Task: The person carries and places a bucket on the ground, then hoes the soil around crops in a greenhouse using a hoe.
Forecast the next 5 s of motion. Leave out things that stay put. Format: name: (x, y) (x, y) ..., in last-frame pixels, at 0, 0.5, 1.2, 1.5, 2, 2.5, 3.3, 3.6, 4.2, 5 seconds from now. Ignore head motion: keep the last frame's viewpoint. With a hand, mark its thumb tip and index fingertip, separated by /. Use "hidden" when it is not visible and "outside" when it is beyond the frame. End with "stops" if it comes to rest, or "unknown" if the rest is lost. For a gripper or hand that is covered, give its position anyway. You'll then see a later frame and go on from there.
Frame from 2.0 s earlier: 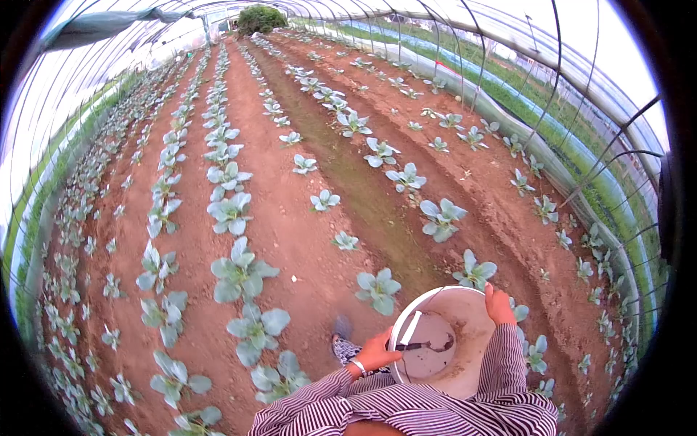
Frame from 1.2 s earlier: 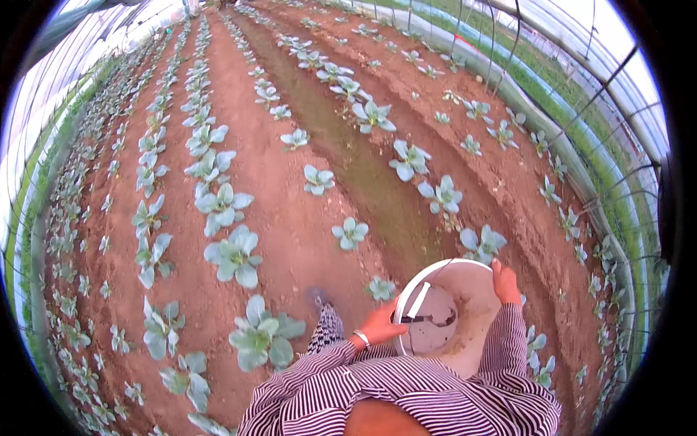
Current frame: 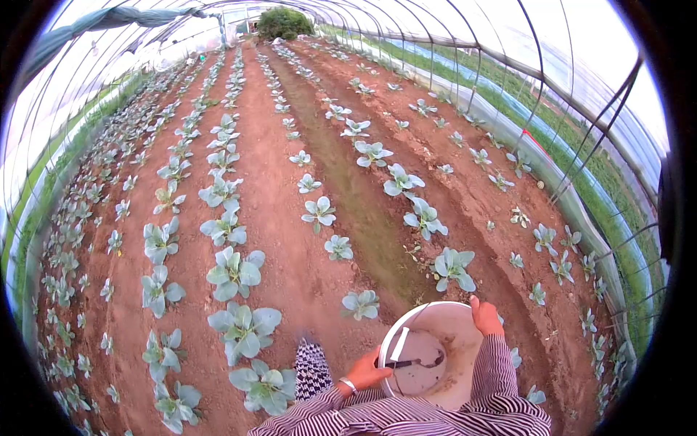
white plastic bucket: (433, 354) (355, 241) (301, 128) (293, 113) (280, 89) (275, 70) (267, 59) (268, 61) (265, 56) (262, 49)
left hand: (390, 371)/(385, 347) (315, 243)/(318, 224) (278, 134)/(280, 130) (272, 116)/(275, 116) (263, 90)/(266, 91) (262, 72)/(264, 73) (258, 65)/(260, 65) (258, 63)/(260, 63) (257, 60)/(259, 61) (256, 48)/(256, 50)
right hand: (475, 299)/(478, 311) (404, 205)/(411, 218) (328, 106)/(335, 115) (315, 96)/(323, 104) (301, 76)/(305, 83) (290, 60)/(294, 65) (276, 52)/(279, 55) (279, 54)/(282, 57) (271, 50)/(275, 50) (271, 42)/(274, 45)

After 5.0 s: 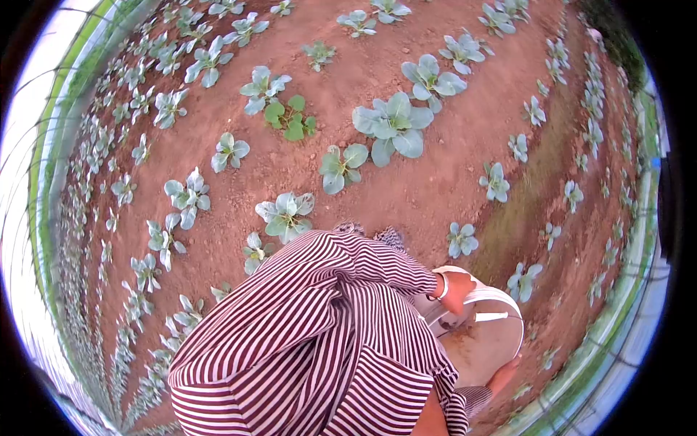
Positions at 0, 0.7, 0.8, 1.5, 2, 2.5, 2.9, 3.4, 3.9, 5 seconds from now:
white plastic bucket: (473, 327) (565, 171) (569, 159) (588, 93) (594, 55) (594, 40) (592, 30) (587, 14) (588, 10) outside
left hand: (455, 309)/(466, 288) (552, 145)/(550, 139) (559, 132)/(557, 128) (579, 75)/(573, 73) (582, 39)/(580, 39) (583, 26)/(582, 28) (582, 14)/(580, 16) (579, 3)/(579, 5) (581, 1)/(580, 2) outside
right hand: (519, 353)/(514, 354) (600, 202)/(599, 210) (604, 191)/(601, 202) (612, 111)/(611, 113) (615, 70)/(614, 81) (612, 55)/(611, 63) (607, 43)/(607, 50) (602, 25)/(601, 30) (600, 19)/(601, 24) (592, 5)/(592, 8)

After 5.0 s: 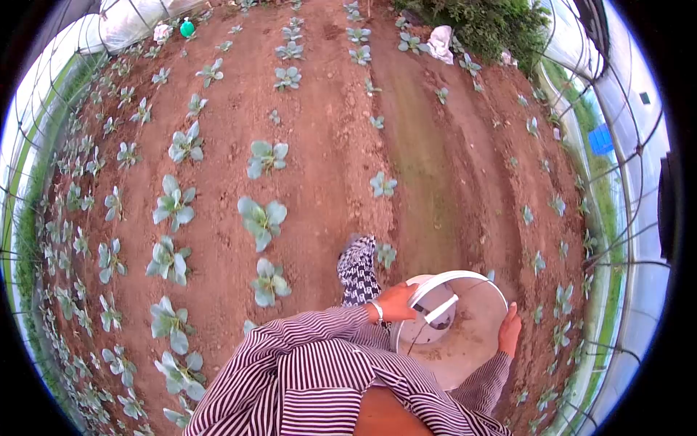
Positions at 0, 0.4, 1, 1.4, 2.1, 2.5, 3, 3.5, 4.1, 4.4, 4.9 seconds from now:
white plastic bucket: (451, 327) (436, 149) (389, 38) (378, 5) outside outside outside outside stops
left hand: (412, 314)/(416, 284) (390, 142)/(388, 126) (355, 26)/(358, 25) outside outside outside outside outside outside outside outside
right hand: (514, 306)/(507, 320) (482, 110)/(486, 132) (426, 20)/(430, 35) outside/(405, 2) outside outside outside outside outside outside outside

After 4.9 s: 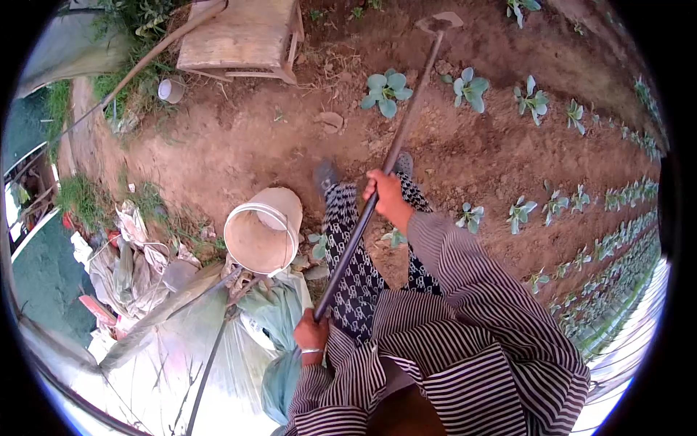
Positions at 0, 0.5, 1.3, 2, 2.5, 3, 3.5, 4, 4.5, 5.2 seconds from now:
long-handled hoe: (382, 180) (307, 196) (300, 218) (302, 220) (305, 203) (234, 243) (285, 229) (296, 219) (165, 297) (308, 233)
left hand: (325, 317)/(314, 316) (275, 336)/(271, 332) (266, 357)/(266, 354) (269, 356)/(266, 348) (264, 340)/(261, 335) (260, 382)/(257, 379) (261, 368)/(259, 365) (265, 368)/(260, 365) (273, 381)/(268, 379) (274, 371)/(267, 369)
right hand: (370, 172)/(376, 177) (289, 209)/(292, 214) (286, 237)/(289, 237) (287, 240)/(289, 242) (285, 218)/(289, 217) (222, 294)/(227, 290) (266, 260)/(271, 262) (264, 260)/(268, 260) (197, 345)/(199, 332) (275, 271)/(280, 274)

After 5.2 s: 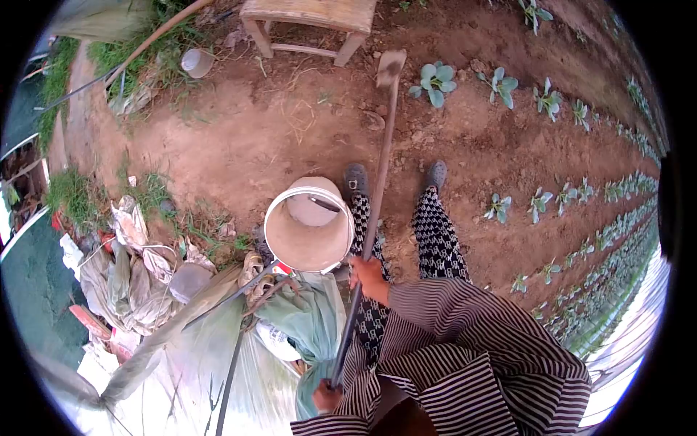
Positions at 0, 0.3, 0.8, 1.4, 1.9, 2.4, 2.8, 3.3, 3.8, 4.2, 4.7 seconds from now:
long-handled hoe: (374, 218) (383, 160) (376, 174) (383, 170) (374, 198) (459, 143) (453, 170) (442, 184) (487, 150) (467, 188) (558, 134)
left hand: (340, 383)/(331, 383) (349, 320)/(339, 325) (331, 347)/(324, 350) (333, 340)/(324, 345) (328, 368)/(322, 369) (401, 285)/(385, 288) (358, 326)/(346, 330) (375, 330)/(356, 330) (409, 308)/(393, 310) (402, 366)/(383, 371) (483, 242)/(472, 240)
right hand: (350, 260)/(357, 264) (368, 178)/(375, 183) (353, 211)/(358, 211) (357, 205)/(363, 206) (351, 231)/(354, 233) (441, 152)/(443, 157) (436, 187)/(440, 192) (425, 192)/(427, 196) (484, 153)/(487, 161) (456, 194)/(458, 200) (558, 138)/(558, 143)

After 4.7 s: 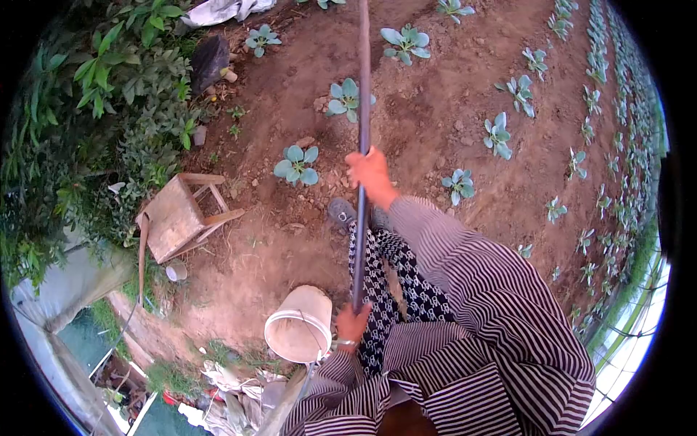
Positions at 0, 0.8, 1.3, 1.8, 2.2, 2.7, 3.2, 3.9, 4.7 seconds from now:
long-handled hoe: (364, 136) (362, 159) (361, 170) (438, 55) (441, 98) (447, 80) (450, 36) (485, 25) (479, 24)
left hand: (367, 305)/(358, 309) (347, 308)/(337, 311) (318, 332)/(310, 337) (431, 193)/(417, 198) (442, 243)/(425, 248) (469, 196)/(450, 201) (434, 166)/(423, 171) (521, 91)/(511, 95) (488, 85)/(480, 82)
right hand: (350, 157)/(357, 159) (350, 179)/(351, 184) (337, 198)/(345, 201) (427, 62)/(433, 65) (431, 113)/(433, 117) (435, 93)/(438, 96) (441, 42)/(446, 45) (480, 30)/(481, 34) (470, 26)/(473, 28)

